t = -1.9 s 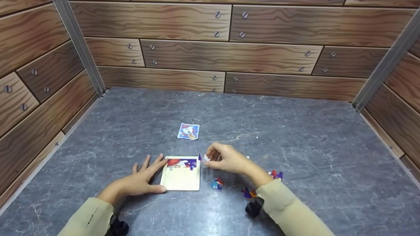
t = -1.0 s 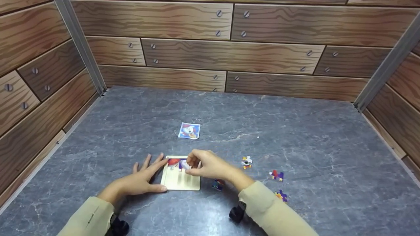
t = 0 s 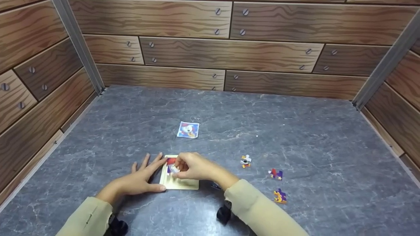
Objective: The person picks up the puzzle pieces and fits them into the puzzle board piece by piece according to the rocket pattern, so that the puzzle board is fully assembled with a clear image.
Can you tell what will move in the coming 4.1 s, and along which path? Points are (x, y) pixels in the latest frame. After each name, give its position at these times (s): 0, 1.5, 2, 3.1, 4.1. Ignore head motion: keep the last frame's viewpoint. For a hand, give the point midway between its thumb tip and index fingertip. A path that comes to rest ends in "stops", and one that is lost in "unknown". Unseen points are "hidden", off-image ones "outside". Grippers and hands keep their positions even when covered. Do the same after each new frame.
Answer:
right hand: (184, 174) (178, 175) (179, 169) (210, 160) (240, 157)

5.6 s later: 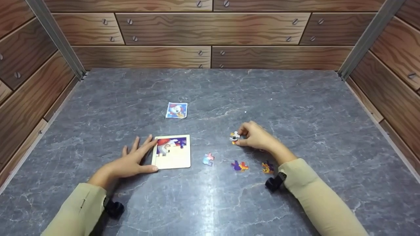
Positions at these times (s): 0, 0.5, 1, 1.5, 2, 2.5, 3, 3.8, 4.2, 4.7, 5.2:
white, orange and black puzzle piece: (235, 138) (235, 138) (234, 137) (232, 134) (225, 133) (212, 133) (201, 134) (182, 140) (177, 143) (173, 148) (171, 150)
right hand: (243, 143) (244, 143) (243, 141) (240, 139) (234, 138) (221, 138) (210, 140) (193, 144) (188, 147) (185, 152) (184, 154)

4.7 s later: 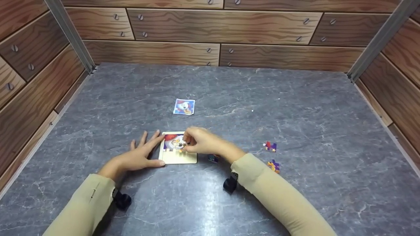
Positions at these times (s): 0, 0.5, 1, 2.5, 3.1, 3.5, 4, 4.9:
right hand: (191, 148) (191, 150) (186, 148) (185, 149) (188, 153) (192, 150) (208, 145) (251, 135)

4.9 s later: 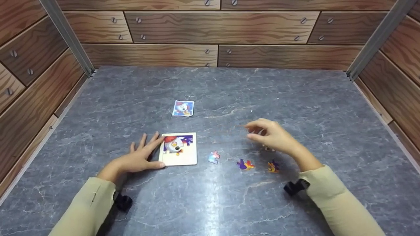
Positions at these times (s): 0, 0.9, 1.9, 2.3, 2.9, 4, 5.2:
red and purple puzzle piece: (268, 147) (270, 146) (271, 143) (264, 139) (253, 136) (216, 135) (187, 142)
right hand: (250, 135) (279, 150) (278, 149) (272, 146) (262, 143) (227, 141) (199, 147)

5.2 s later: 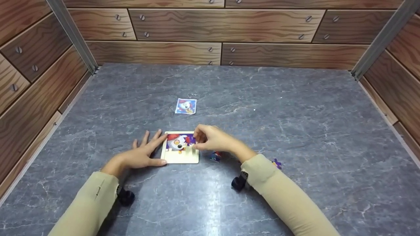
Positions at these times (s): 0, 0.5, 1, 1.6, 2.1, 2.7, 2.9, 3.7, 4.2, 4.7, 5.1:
right hand: (201, 145) (201, 149) (201, 150) (196, 150) (200, 146) (217, 147) (221, 149) (227, 160) (225, 160) (225, 157) (223, 155)

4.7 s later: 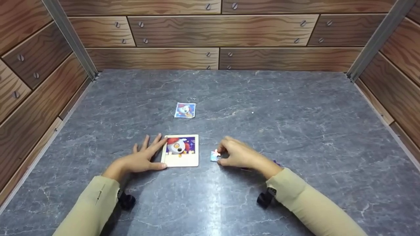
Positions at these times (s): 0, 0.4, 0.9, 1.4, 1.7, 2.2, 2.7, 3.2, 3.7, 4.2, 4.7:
light blue and red puzzle piece: (215, 156) (214, 153) (208, 149) (197, 149) (189, 151) (176, 151) (172, 155) (170, 158) stops
right hand: (225, 159) (222, 158) (218, 155) (207, 155) (199, 155) (187, 155) (183, 158) (182, 160) (179, 160) (179, 160) (181, 156)

